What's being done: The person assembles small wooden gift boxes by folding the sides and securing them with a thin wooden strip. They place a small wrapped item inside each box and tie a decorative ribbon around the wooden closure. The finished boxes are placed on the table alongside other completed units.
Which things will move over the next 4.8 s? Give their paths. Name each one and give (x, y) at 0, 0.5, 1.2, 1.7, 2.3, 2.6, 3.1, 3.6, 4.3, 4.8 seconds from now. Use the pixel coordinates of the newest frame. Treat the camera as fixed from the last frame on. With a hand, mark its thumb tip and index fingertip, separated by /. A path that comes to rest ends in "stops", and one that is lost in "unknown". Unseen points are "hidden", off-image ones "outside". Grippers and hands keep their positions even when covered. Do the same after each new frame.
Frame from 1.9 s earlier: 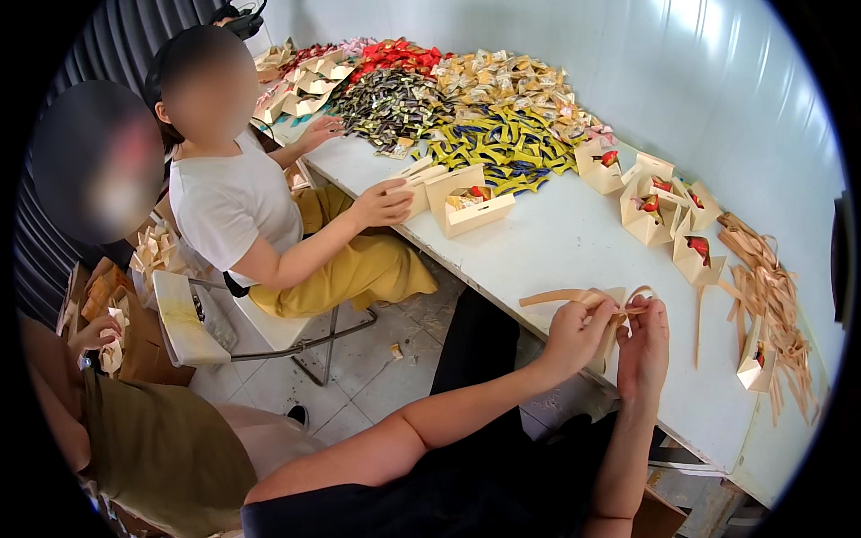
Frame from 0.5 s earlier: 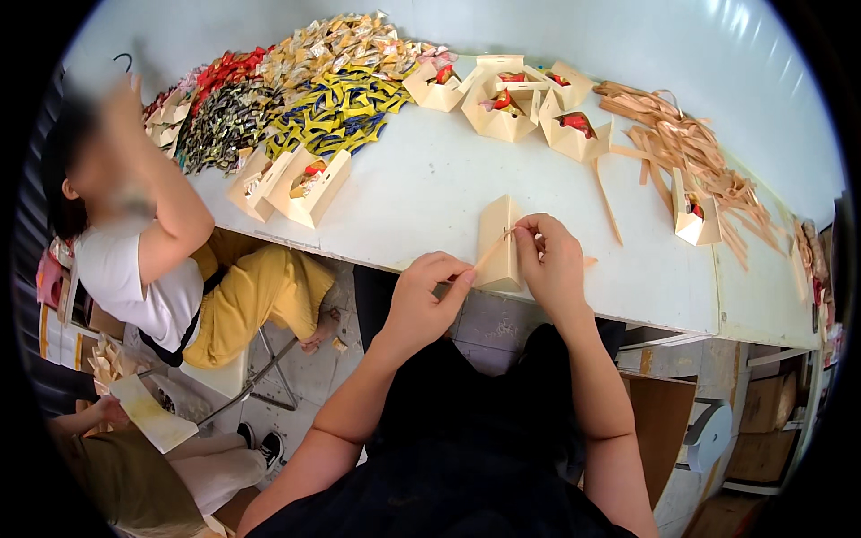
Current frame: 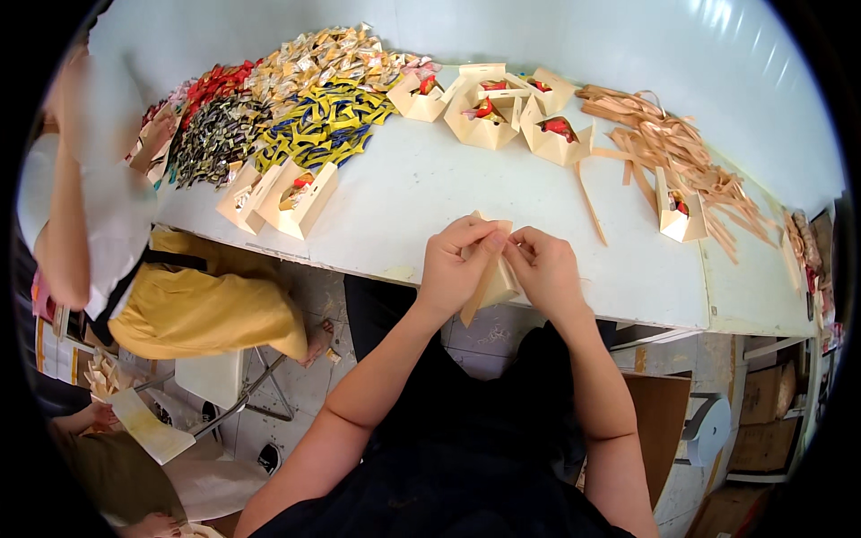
cream folding gift box: (495, 266) (502, 267) (512, 284) (524, 277) (634, 359) hidden hidden hidden hidden hidden
peach satin ribbon: (495, 253) (505, 246) (527, 263) (525, 264) (648, 357) hidden hidden hidden hidden hidden
cream folding gift box with red sweets: (557, 136) (557, 136) (557, 136) (557, 136) (557, 136) (557, 136) (557, 136) (576, 161) (627, 269) (662, 301)
peach satin ribbon: (581, 186) (581, 186) (581, 186) (581, 186) (581, 186) (581, 186) (592, 181) (657, 262) (686, 415) (659, 386)
left hand: (499, 237)/(506, 231) (505, 249)/(487, 239) (513, 249)/(513, 242) (521, 248)/(526, 257) (566, 268)/(569, 279) (579, 253)/(582, 248) (530, 149)/(524, 162) (546, 157)/(543, 158) (597, 239)/(624, 220) (662, 277)/(667, 268)
right hand: (506, 246)/(513, 250) (518, 248)/(528, 261) (524, 263)/(525, 259) (534, 264)/(535, 262) (688, 349)/(680, 359) (683, 325)/(688, 333) (602, 234)/(605, 244) (714, 313)/(697, 323) (719, 375)/(723, 371) (662, 322)/(671, 311)

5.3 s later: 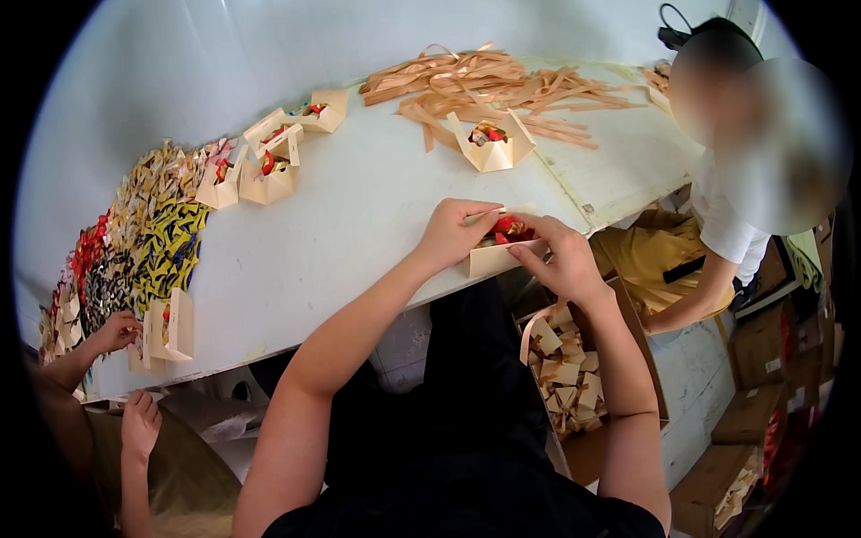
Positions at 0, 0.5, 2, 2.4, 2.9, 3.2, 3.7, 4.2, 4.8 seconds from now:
cream folding gift box with red sweets: (504, 243) (499, 245) (487, 247) (495, 242) (491, 243) (484, 243) (500, 240) stops
peach satin ribbon: (542, 313) (555, 309) (533, 295) (532, 298) (549, 294) (534, 284) (539, 247) (549, 233) (562, 242)
left hand: (495, 215)/(501, 209) (498, 223)/(505, 217) (484, 229)/(499, 213) (495, 239)/(495, 215) (497, 243)/(490, 213) (496, 246)/(491, 216) (502, 251)/(488, 211) (510, 248)/(496, 212) (499, 233)/(494, 216)
right hand: (518, 246)/(515, 218) (515, 244)/(512, 230) (503, 235)/(508, 226) (503, 222)/(518, 209) (496, 225)/(490, 220) (479, 228)/(470, 224) (513, 224)/(514, 214) (518, 220)/(533, 201) (526, 212)/(542, 174)

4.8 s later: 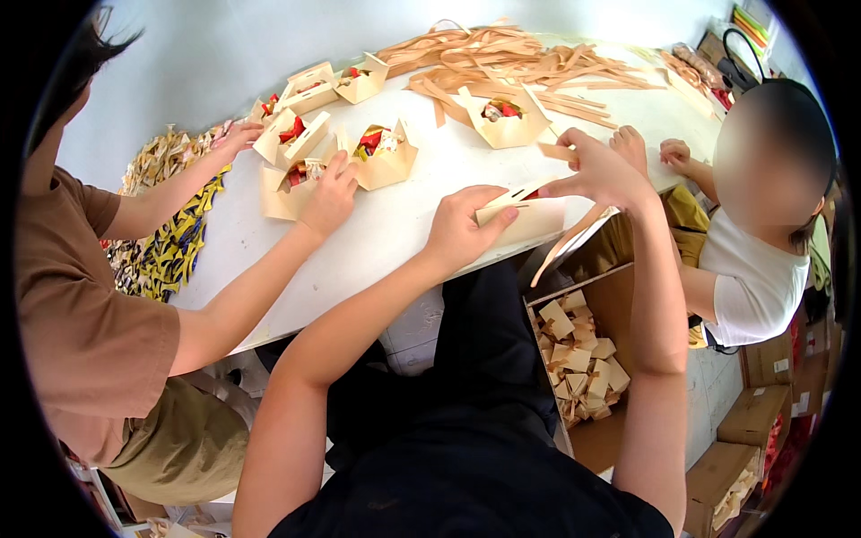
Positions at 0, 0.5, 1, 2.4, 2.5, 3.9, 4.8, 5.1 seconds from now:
peach satin ribbon: (581, 225) (562, 248) (557, 257) (511, 211) (510, 210) (519, 201) (513, 160) (502, 145)
left hand: (515, 213)/(510, 195) (512, 213)/(514, 195) (508, 220)/(511, 197) (506, 217)/(508, 204) (503, 215)/(507, 205) (511, 165)/(517, 182) (531, 180)/(539, 179) (523, 166)/(535, 185)
right hand: (543, 191)/(560, 152) (532, 197)/(534, 192) (529, 202)/(536, 196) (520, 211)/(516, 221) (519, 211)/(516, 220) (513, 203)/(529, 224) (531, 130)/(518, 152) (552, 146)/(550, 185)

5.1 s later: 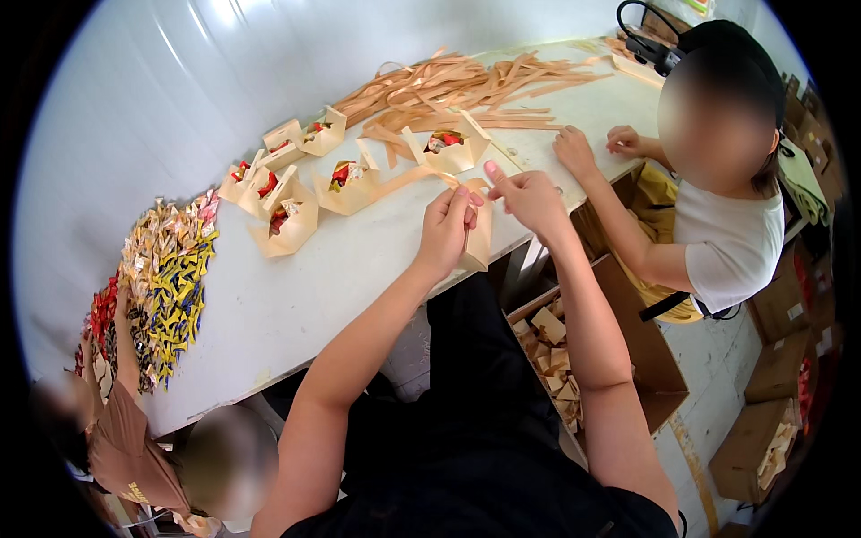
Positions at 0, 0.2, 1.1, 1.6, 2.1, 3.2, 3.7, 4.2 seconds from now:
peach satin ribbon: (441, 176) (446, 178) (465, 213) (461, 222) (470, 209) (477, 210) (463, 212) (475, 225)
left hand: (464, 190)/(479, 206) (462, 186)/(482, 202) (473, 200)/(483, 202) (458, 196)/(474, 194) (432, 199)/(445, 201) (424, 200)/(436, 205) (473, 235)/(445, 245) (455, 237)/(451, 229)
right hand: (484, 166)/(494, 201) (480, 162)/(480, 181) (475, 205)/(480, 207) (475, 194)/(466, 193) (526, 184)/(508, 194) (524, 184)/(506, 192) (476, 185)/(463, 167) (487, 218)/(480, 210)

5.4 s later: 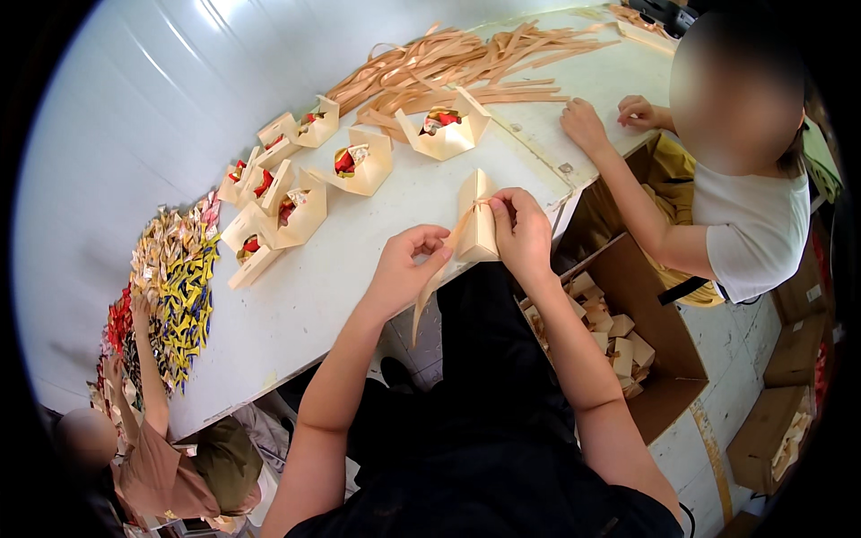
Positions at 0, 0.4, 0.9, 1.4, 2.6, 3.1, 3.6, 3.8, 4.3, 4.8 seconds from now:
peach satin ribbon: (471, 208) (461, 193) (469, 197) (476, 189) (449, 198) (449, 200) (447, 198) (448, 199) (452, 201) (458, 200)
left hand: (449, 250)/(451, 246) (446, 177)/(456, 175) (461, 188)/(461, 163) (469, 199)/(453, 185) (438, 187)/(439, 171) (439, 187)/(442, 170) (438, 191)/(444, 172) (439, 190)/(444, 172) (440, 190)/(445, 175) (445, 192)/(452, 181)
right hand: (495, 202)/(500, 201) (491, 201)/(495, 202) (486, 199)/(491, 200) (469, 158)/(492, 176) (471, 216)/(472, 212) (461, 210)/(465, 195) (465, 214)/(462, 209) (465, 213)/(463, 204) (470, 211)/(468, 204) (469, 213)/(471, 205)

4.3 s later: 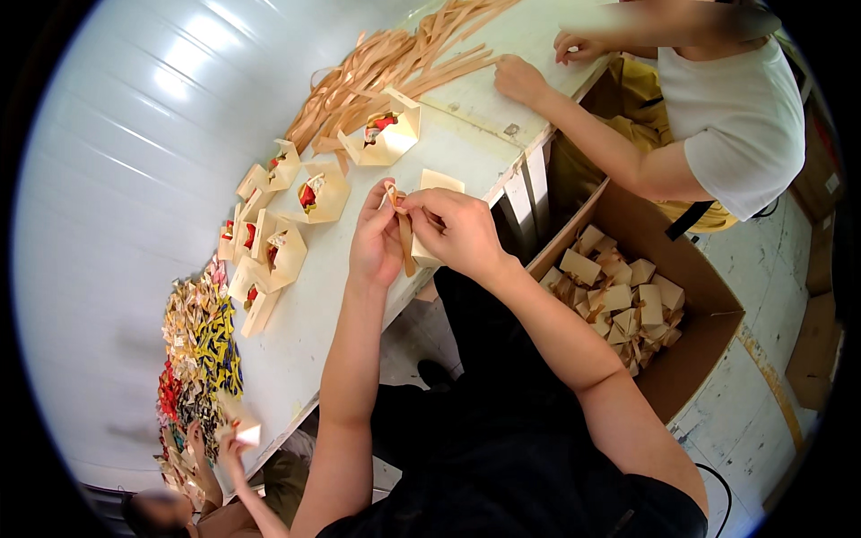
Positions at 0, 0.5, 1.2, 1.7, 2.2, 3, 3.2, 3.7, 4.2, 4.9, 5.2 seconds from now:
cream folding gift box with red sweets: (433, 218) (432, 226) (434, 223) (426, 223) (433, 217) (432, 200) (435, 200) (543, 211) hidden hidden hidden
peach satin ribbon: (400, 204) (406, 201) (417, 204) (415, 199) (417, 201) (415, 187) (419, 186) (536, 196) hidden hidden hidden
cream folding gift box with mixed sweets: (318, 192) (318, 192) (318, 192) (318, 192) (318, 192) (318, 192) (318, 192) (318, 192) (315, 195) (351, 257) (351, 266)
left hand: (388, 197)/(390, 180) (392, 197)/(397, 184) (410, 202)/(420, 195) (406, 200)/(419, 200) (400, 197)/(413, 197) (319, 212)/(369, 194) (323, 211)/(372, 194) (364, 203)/(387, 203) (305, 201)/(324, 215) (332, 255)/(334, 267) (341, 256)/(346, 253)
right hand: (415, 210)/(411, 203) (419, 210)/(421, 202) (419, 202)/(431, 196) (418, 201)/(421, 188) (429, 181)/(429, 185) (496, 194)/(491, 190) (429, 223)/(467, 190) (557, 235)/(582, 200) (387, 159)/(380, 135) (386, 252)/(363, 251) (366, 273)/(354, 269)

